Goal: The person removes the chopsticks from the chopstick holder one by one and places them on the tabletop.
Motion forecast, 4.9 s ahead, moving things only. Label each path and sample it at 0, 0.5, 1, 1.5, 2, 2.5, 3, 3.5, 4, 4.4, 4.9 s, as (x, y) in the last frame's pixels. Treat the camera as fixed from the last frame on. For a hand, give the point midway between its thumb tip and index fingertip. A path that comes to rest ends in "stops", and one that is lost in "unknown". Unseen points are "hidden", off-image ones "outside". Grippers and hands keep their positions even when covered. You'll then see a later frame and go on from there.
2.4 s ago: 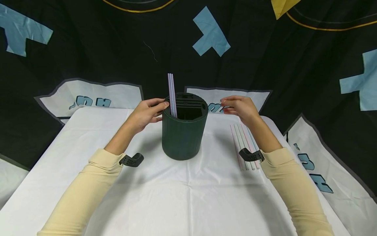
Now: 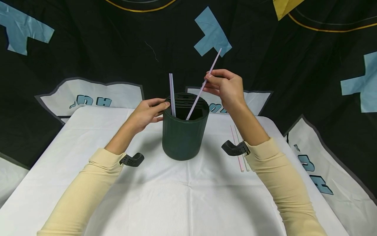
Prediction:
light purple straw-like chopstick: (204, 84) (230, 85) (241, 110) (238, 136) (234, 142) (233, 145) (233, 146) stops
right hand: (209, 74) (240, 71) (247, 95) (239, 119) (234, 128) (232, 132) (232, 133) (234, 126) (221, 104) (199, 93) (176, 98)

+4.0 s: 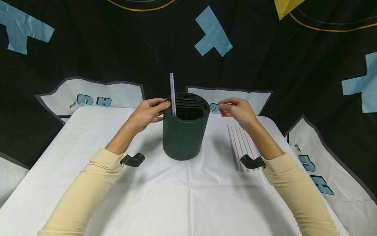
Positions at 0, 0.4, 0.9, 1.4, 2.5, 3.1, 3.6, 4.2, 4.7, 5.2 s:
light blue straw-like chopstick: (174, 96) (174, 96) (174, 96) (174, 96) (203, 83) (233, 77) (241, 106) (233, 136) (230, 144) (230, 147)
right hand: (221, 104) (200, 93) (177, 98) (175, 101) (206, 77) (242, 65) (243, 94) (232, 124) (230, 133) (230, 136)

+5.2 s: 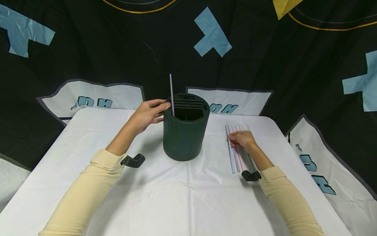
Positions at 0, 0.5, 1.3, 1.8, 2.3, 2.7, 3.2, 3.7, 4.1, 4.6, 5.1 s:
light purple straw-like chopstick: (172, 96) (172, 96) (172, 96) (172, 96) (172, 96) (174, 95) (185, 89) (197, 85) (209, 85) (226, 91) (237, 102)
right hand: (230, 137) (231, 129) (203, 94) (178, 99) (173, 102) (175, 99) (186, 89) (200, 80) (215, 77) (236, 80) (246, 93)

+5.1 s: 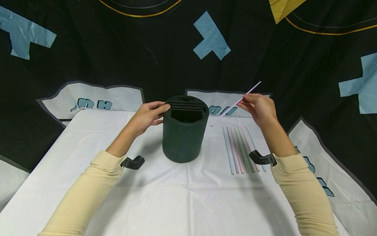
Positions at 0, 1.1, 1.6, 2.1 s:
light purple straw-like chopstick: (236, 104) (226, 140) (225, 145) (224, 147)
right hand: (245, 95) (227, 127) (224, 132) (224, 135)

